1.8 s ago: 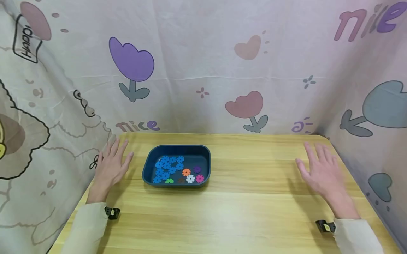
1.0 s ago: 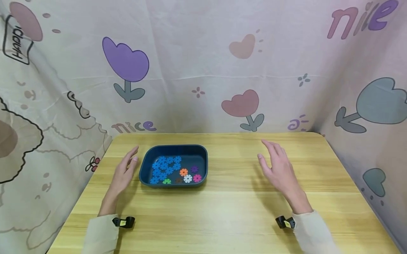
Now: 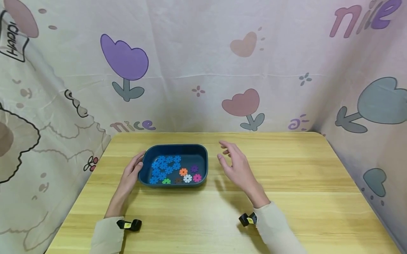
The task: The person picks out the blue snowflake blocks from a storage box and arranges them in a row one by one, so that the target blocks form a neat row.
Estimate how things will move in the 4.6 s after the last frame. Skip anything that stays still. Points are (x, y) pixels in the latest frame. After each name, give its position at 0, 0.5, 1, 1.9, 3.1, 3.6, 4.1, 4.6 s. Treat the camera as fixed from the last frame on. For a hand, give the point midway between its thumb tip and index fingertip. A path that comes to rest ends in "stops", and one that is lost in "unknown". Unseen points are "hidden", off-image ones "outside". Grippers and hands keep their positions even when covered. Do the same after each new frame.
right hand: (215, 149) (190, 150) (177, 155) (169, 162) (172, 164) (173, 162) (172, 158) (175, 154)

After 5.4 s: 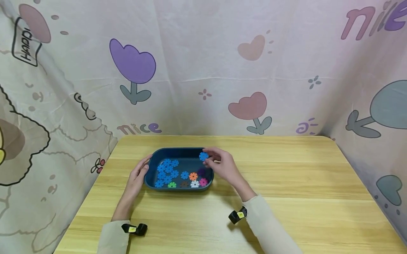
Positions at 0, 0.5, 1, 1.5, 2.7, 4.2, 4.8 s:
blue snowflake block: (203, 157) (220, 158) (226, 162) (227, 164) hidden (226, 165) (226, 165)
right hand: (200, 157) (216, 159) (223, 163) (224, 165) (214, 159) (177, 175) (177, 174)

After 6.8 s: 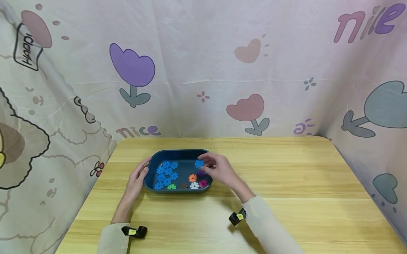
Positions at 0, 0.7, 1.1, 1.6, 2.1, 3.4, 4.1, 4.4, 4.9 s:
blue snowflake block: (200, 164) (212, 163) (226, 158) (232, 160) (234, 164) stops
right hand: (195, 165) (209, 164) (223, 160) (229, 163) (231, 165) (231, 167) (220, 163) (212, 165) (192, 168)

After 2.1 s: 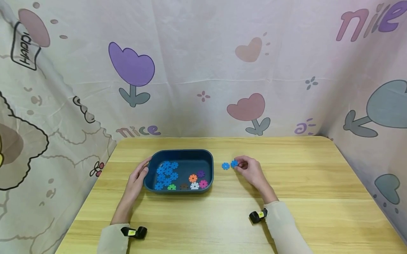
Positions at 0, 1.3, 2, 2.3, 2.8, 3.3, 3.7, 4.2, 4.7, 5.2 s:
right hand: (231, 165) (232, 167) (220, 163) (212, 165) (193, 168) (180, 168) (175, 170) (171, 171) (168, 174) (168, 177)

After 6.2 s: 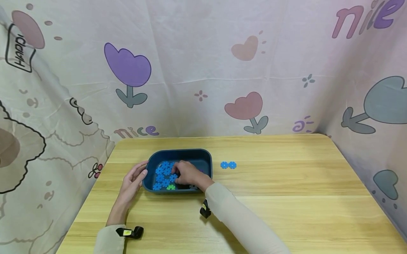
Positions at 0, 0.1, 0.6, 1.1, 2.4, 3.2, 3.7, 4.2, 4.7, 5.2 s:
blue snowflake block: (173, 178) (173, 178) (174, 173) (174, 170) (201, 163) (228, 159) (240, 160) (242, 163) stops
right hand: (168, 179) (168, 179) (170, 172) (170, 169) (196, 164) (224, 160) (236, 162) (239, 164) stops

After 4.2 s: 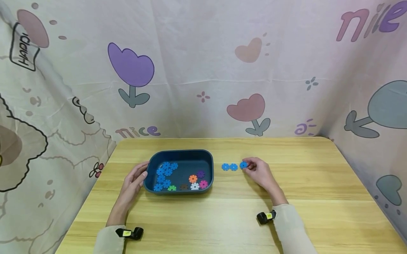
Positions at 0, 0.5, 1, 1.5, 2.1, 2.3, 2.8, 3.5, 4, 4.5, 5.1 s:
right hand: (240, 167) (239, 168) (240, 167) (228, 163) (202, 167) (193, 167) (177, 165) (166, 168) (167, 170) (170, 172) (172, 169)

